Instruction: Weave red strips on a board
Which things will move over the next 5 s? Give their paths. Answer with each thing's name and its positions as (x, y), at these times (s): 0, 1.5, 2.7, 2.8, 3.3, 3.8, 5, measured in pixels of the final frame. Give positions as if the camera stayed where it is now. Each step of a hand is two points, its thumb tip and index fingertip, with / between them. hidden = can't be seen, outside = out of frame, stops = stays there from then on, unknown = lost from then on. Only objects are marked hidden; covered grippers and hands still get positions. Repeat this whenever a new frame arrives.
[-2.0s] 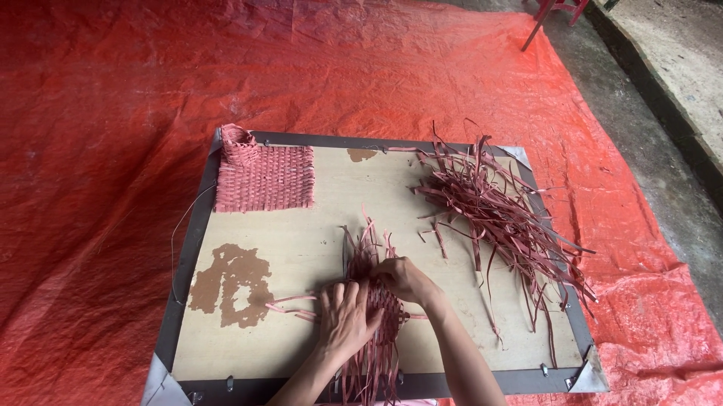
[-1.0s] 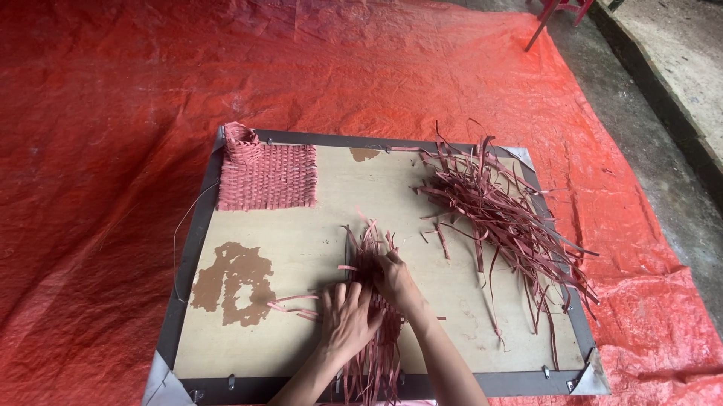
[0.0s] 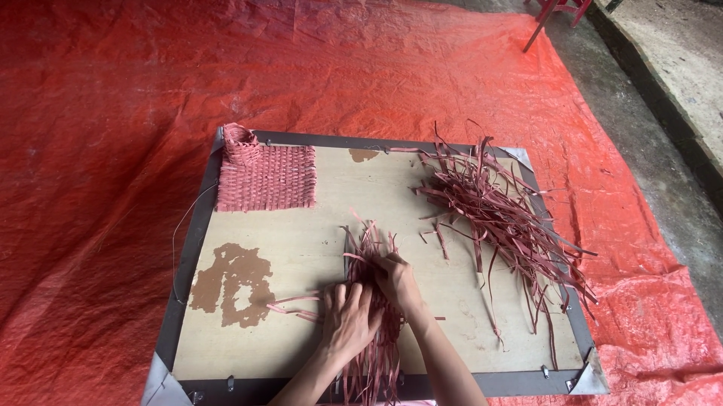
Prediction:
single red weaving strip: (371, 263) (372, 280) stops
right hand: (377, 269)/(370, 260) (380, 283)/(373, 282) (370, 280)/(368, 273) (368, 272)/(362, 261) (376, 267)/(370, 263) (380, 265)/(368, 246) (381, 277)/(365, 278)

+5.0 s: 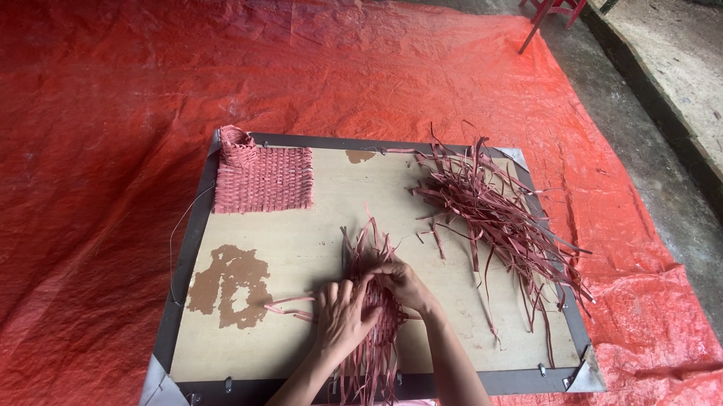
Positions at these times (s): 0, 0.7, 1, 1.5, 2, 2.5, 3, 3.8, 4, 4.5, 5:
right hand: (379, 277)/(363, 278) (400, 270)/(391, 264) (396, 278)/(387, 276) (398, 279)/(384, 275) (400, 275)/(399, 271) (394, 283)/(391, 288) (395, 292)/(391, 291) (390, 287)/(383, 278) (390, 288)/(380, 277) (386, 292)/(383, 284) (389, 301)/(384, 291)

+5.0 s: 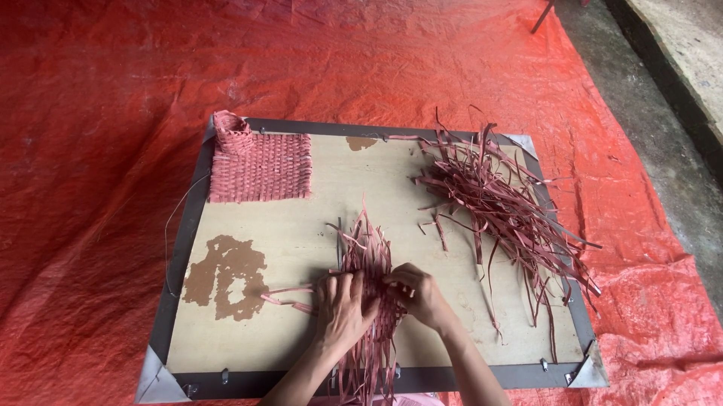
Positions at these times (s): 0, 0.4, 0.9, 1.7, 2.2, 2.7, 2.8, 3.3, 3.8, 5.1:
left hand: (380, 299)/(358, 270) (360, 293)/(357, 268) (366, 301)/(357, 285) (365, 300)/(358, 283) (365, 298)/(353, 274) (366, 299)/(353, 274) (366, 299)/(354, 274) (366, 298)/(356, 276) stops
right hand: (389, 290)/(383, 280) (376, 309)/(374, 276) (376, 310)/(369, 274) (368, 306)/(366, 256) (380, 301)/(371, 265) (392, 288)/(383, 269) (390, 288)/(383, 270) (391, 288)/(383, 282) (392, 302)/(382, 275) (394, 303)/(385, 275)

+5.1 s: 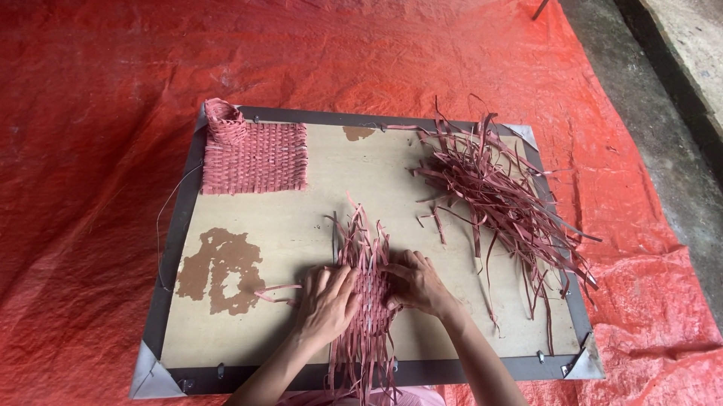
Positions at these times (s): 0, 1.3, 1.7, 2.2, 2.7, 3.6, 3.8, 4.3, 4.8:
left hand: (359, 295)/(355, 267) (360, 293)/(353, 266) (357, 293)/(352, 267) (358, 294)/(352, 267) (355, 293)/(349, 270) (351, 293)/(350, 270) (353, 292)/(348, 270) (361, 304)/(346, 273) (342, 294)/(348, 274)
right hand: (389, 297)/(379, 268) (383, 279)/(376, 278) (382, 276)/(377, 269) (383, 280)/(375, 276) (381, 281)/(373, 274) (391, 297)/(379, 276) (387, 293)/(374, 279) (380, 304)/(368, 273) (399, 285)/(394, 278)

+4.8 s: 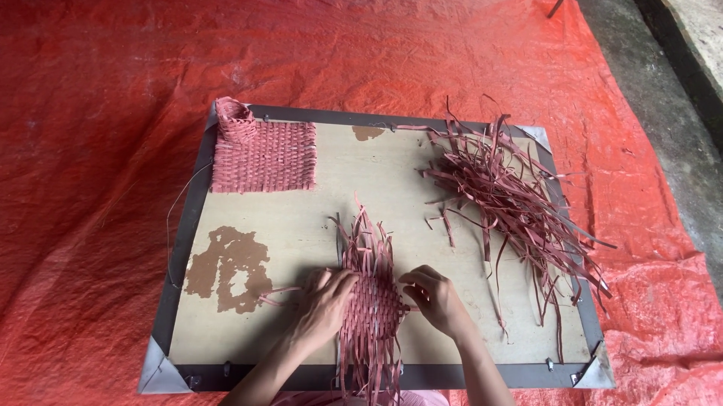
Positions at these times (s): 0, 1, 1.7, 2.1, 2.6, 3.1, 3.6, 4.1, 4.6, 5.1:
left hand: (347, 295)/(354, 275) (340, 296)/(346, 284) (382, 318)/(360, 269) (382, 323)/(360, 271) (381, 323)/(359, 271) (379, 316)/(359, 272) (379, 316)/(359, 272) (377, 318)/(358, 273) (377, 316)/(359, 271) (378, 312)/(354, 274)
right hand: (405, 288)/(400, 281) (422, 310)/(420, 303) (406, 314)/(405, 307) (404, 307)/(405, 305) (391, 304)/(391, 287) (391, 310)/(386, 278) (387, 305)/(383, 261) (387, 307)/(381, 265) (386, 304)/(382, 264) (379, 307)/(379, 276)

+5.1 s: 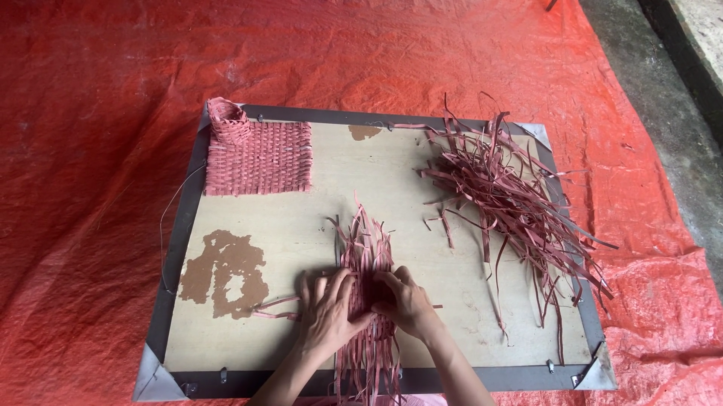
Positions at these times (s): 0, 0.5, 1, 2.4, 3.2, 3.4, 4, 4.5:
right hand: (376, 307)/(376, 277) (377, 306)/(374, 275) (381, 304)/(385, 274) (378, 311)/(369, 284) (381, 310)/(373, 284) (379, 313)/(374, 284) (381, 322)/(372, 285) (380, 321)/(375, 274)

